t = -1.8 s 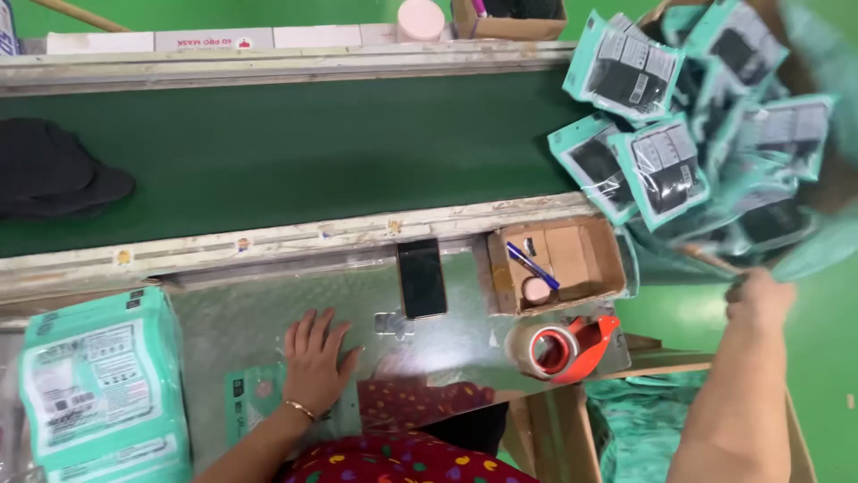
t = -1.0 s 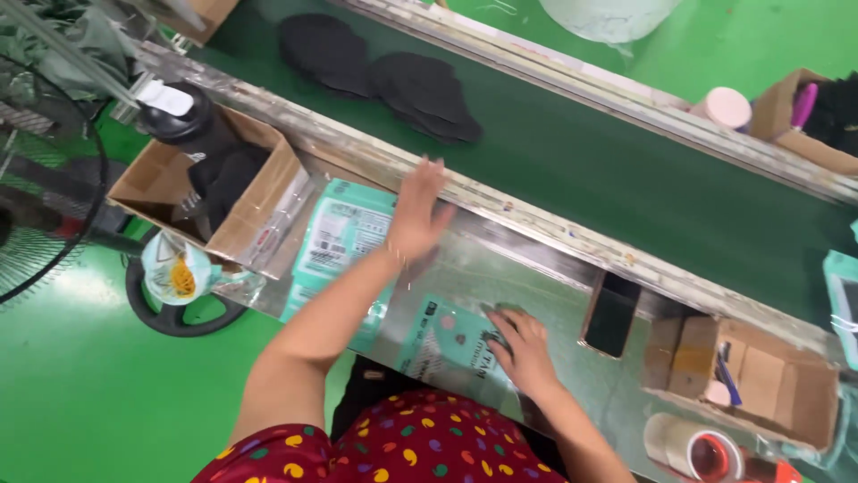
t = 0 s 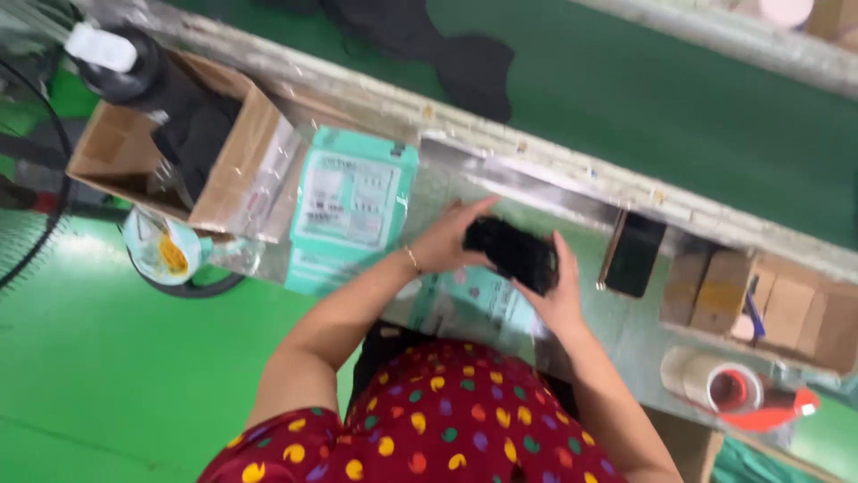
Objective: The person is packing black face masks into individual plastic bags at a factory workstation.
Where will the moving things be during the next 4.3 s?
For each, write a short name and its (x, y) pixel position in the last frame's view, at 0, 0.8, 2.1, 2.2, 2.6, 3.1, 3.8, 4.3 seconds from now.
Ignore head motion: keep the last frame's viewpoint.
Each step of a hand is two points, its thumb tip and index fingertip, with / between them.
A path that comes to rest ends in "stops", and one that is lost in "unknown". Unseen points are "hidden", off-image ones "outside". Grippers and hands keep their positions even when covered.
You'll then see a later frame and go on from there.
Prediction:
stack of black face masks: (512, 252) (522, 284) (540, 254) (528, 255) (519, 249) (463, 284) (473, 293) (501, 268)
teal plastic mask bag: (353, 192) (353, 192) (454, 247) (460, 268) (458, 270) (463, 288) (478, 287) (501, 274)
left hand: (488, 266)/(495, 200) (420, 211)/(428, 198) (483, 265)/(492, 240) (479, 232)/(475, 216) (468, 215)/(465, 215) (514, 266)/(517, 269) (499, 266)/(494, 255) (501, 229)/(502, 221)
right hand: (517, 285)/(551, 240) (510, 283)/(519, 251) (495, 270)/(498, 251) (500, 273)/(505, 242) (503, 277)/(500, 260) (478, 295)/(476, 283) (506, 266)/(505, 264) (555, 264)/(560, 268)

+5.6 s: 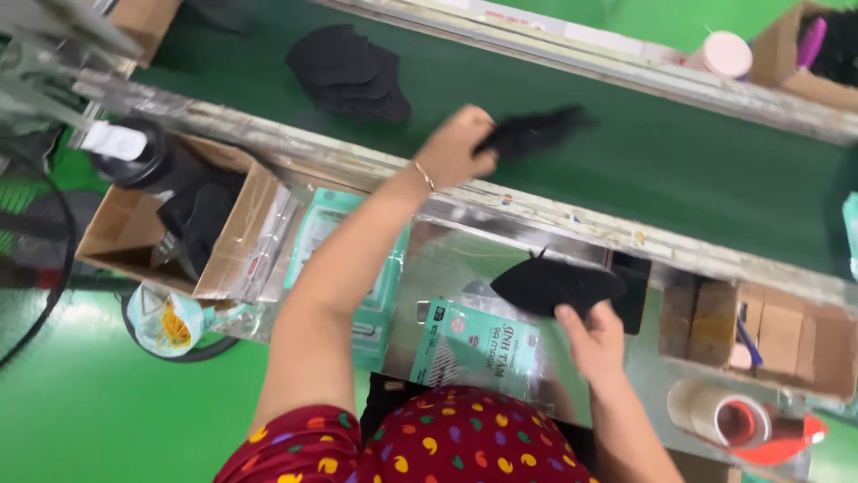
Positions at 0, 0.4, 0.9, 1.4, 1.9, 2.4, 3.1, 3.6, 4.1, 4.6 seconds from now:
stack of black face masks: (534, 133) (586, 267) (531, 299) (507, 339) (511, 312) (531, 302) (461, 330) (487, 336) (528, 281) hidden
teal plastic mask bag: (342, 241) (342, 241) (342, 241) (342, 241) (328, 225) (464, 278) (457, 332) (488, 331) (549, 284) hidden
stack of black face masks: (347, 72) (347, 72) (347, 72) (347, 72) (347, 72) (347, 72) (347, 72) (347, 72) (347, 72) (369, 74)
left hand: (493, 156)/(492, 135) (508, 298)/(526, 237) (492, 327)/(513, 256) (463, 293)/(485, 271) (369, 197)/(361, 190) (460, 316)/(473, 313) (489, 299)/(493, 300) (495, 311)/(493, 302) (460, 254)/(460, 227) (377, 115)/(370, 87)
right hand: (561, 310)/(566, 284) (566, 298)/(596, 273) (503, 332)/(537, 292) (516, 332)/(548, 295) (524, 326)/(523, 303) (505, 299)/(513, 277) (462, 338)/(467, 326) (496, 312)/(497, 304) (588, 308)/(595, 321) (565, 312)/(559, 305)

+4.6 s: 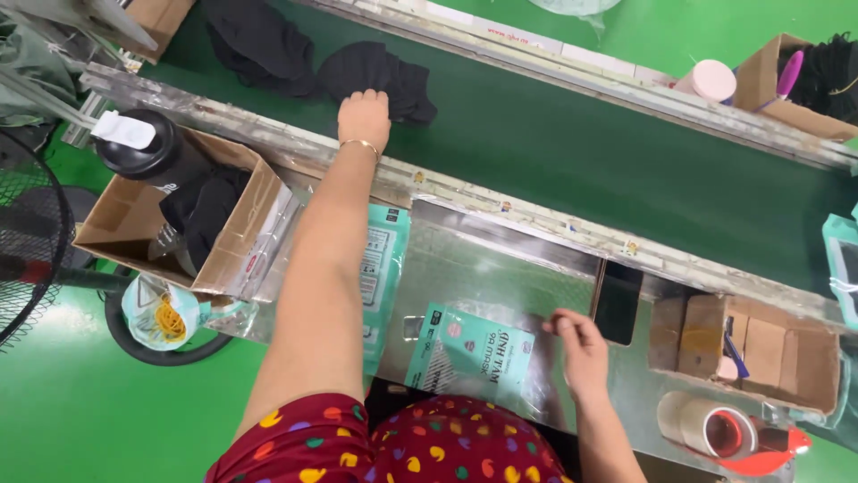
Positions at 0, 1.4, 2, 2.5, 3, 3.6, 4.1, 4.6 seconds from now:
stack of black face masks: (379, 81) (527, 298) (514, 310) (531, 277) (496, 289) (467, 317) (470, 324) outside
teal plastic mask bag: (375, 262) (354, 242) (345, 233) (443, 249) (451, 311) (482, 315) (485, 323) outside
left hand: (385, 121)/(379, 94) (367, 216)/(355, 206) (360, 202)/(348, 199) (447, 294)/(457, 290) (465, 261)/(461, 258) (492, 286)/(476, 277) (490, 302)/(486, 295) (463, 272)/(466, 255)
right hand: (571, 317)/(564, 310) (507, 309)/(509, 295) (509, 326)/(512, 305) (509, 288)/(510, 281) (501, 309)/(498, 300) (508, 308)/(521, 282) (499, 315)/(510, 315) (797, 319)/(803, 305)

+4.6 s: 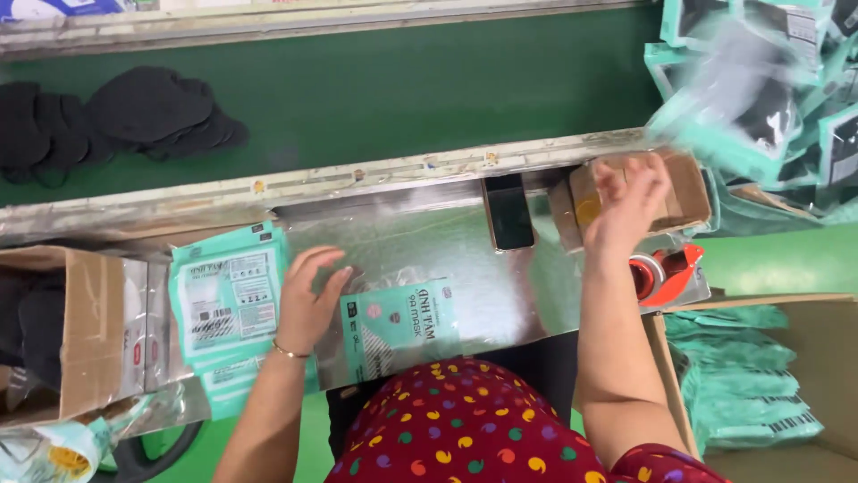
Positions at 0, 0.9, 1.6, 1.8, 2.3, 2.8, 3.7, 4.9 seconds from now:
stack of black face masks: (164, 114) (164, 114) (395, 268) (406, 276) (426, 289) (434, 281) (419, 272) (392, 331)
teal plastic mask bag: (231, 293) (231, 293) (231, 293) (231, 293) (231, 293) (217, 293) (342, 322) (385, 330)
left hand: (346, 272)/(340, 254) (230, 161)/(147, 109) (381, 299)/(350, 237) (402, 331)/(372, 250) (248, 257)/(239, 243) (238, 248)/(220, 247) (372, 270)/(363, 265) (401, 290)/(395, 283)
right hand: (644, 171)/(645, 155) (406, 305)/(404, 297) (404, 295)/(410, 241) (405, 312)/(401, 253) (430, 299)/(419, 284) (432, 294)/(418, 276) (421, 300)/(414, 277) (420, 295)/(421, 289)

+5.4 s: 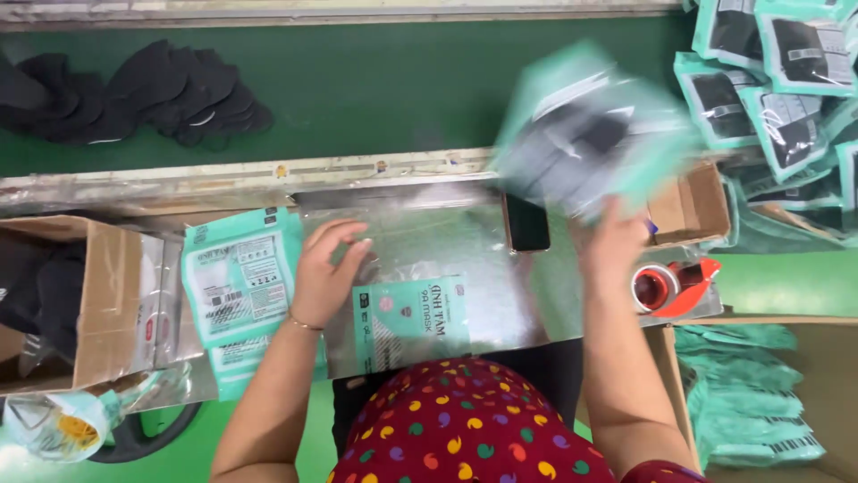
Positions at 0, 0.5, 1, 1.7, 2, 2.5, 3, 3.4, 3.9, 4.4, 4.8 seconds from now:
stack of black face masks: (190, 93) (190, 93) (238, 92) (423, 266) (434, 271) (438, 275) (442, 248) (449, 248) (394, 299) (395, 315) (394, 303)
teal plastic mask bag: (241, 275) (241, 275) (241, 275) (241, 275) (241, 275) (240, 265) (339, 245) (335, 277) (373, 315) (391, 313) (393, 303)
left hand: (367, 245)/(362, 228) (270, 155)/(240, 129) (242, 124)/(239, 115) (416, 284)/(394, 212) (368, 269)/(372, 239) (251, 226)/(231, 226) (378, 278)/(385, 269) (395, 277)/(399, 249) (393, 264)/(393, 260) (413, 273)/(404, 267) (403, 267)/(395, 262)
right hand: (590, 201)/(613, 194) (434, 280)/(431, 254) (441, 274)/(445, 242) (429, 279)/(426, 241) (440, 270)/(426, 248) (445, 260)/(447, 271) (431, 270)/(429, 249) (421, 279)/(417, 252) (431, 309)/(418, 300) (428, 282)/(428, 274) (430, 278)/(438, 271)

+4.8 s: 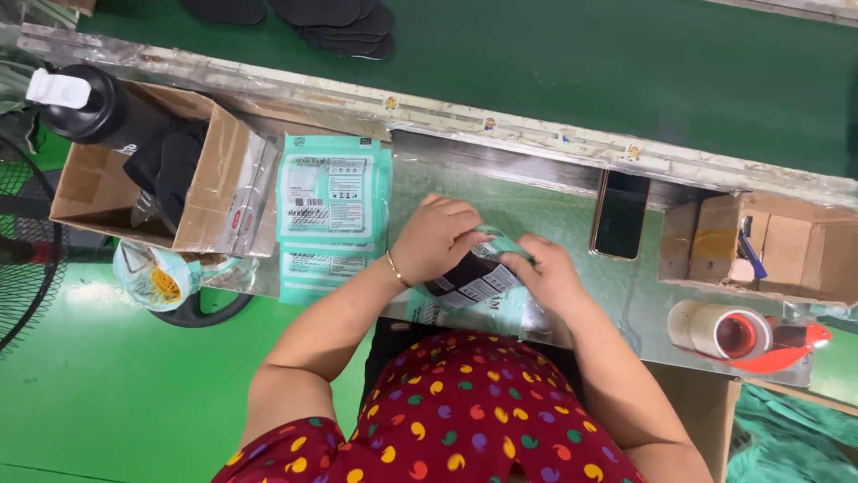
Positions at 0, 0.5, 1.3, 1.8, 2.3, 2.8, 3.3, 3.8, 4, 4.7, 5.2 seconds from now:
stack of black face masks: (335, 26) (335, 26) (508, 235) (500, 263) (510, 248) (533, 236) (480, 248) (464, 288) (470, 287) (507, 270) hidden
teal plastic mask bag: (331, 192) (331, 192) (331, 192) (331, 192) (324, 192) (430, 213) (443, 269) (467, 285) (475, 284) (539, 277) hidden
left hand: (485, 240)/(478, 234) (396, 74)/(362, 13) (485, 262)/(486, 190) (464, 254)/(482, 225) (343, 162)/(333, 159) (455, 259)/(465, 257) (465, 211)/(461, 213) (494, 253)/(488, 244) (495, 253)/(490, 246) (497, 244)/(493, 235) (352, 229)/(367, 193)
right hand: (504, 259)/(514, 255) (751, 220)/(740, 217) (508, 267)/(532, 209) (505, 260)/(501, 223) (519, 263)/(510, 243) (521, 238)/(531, 219) (499, 263)/(492, 247) (506, 264)/(509, 229) (504, 254)/(505, 255) (533, 266)/(546, 264) (731, 207)/(730, 198)

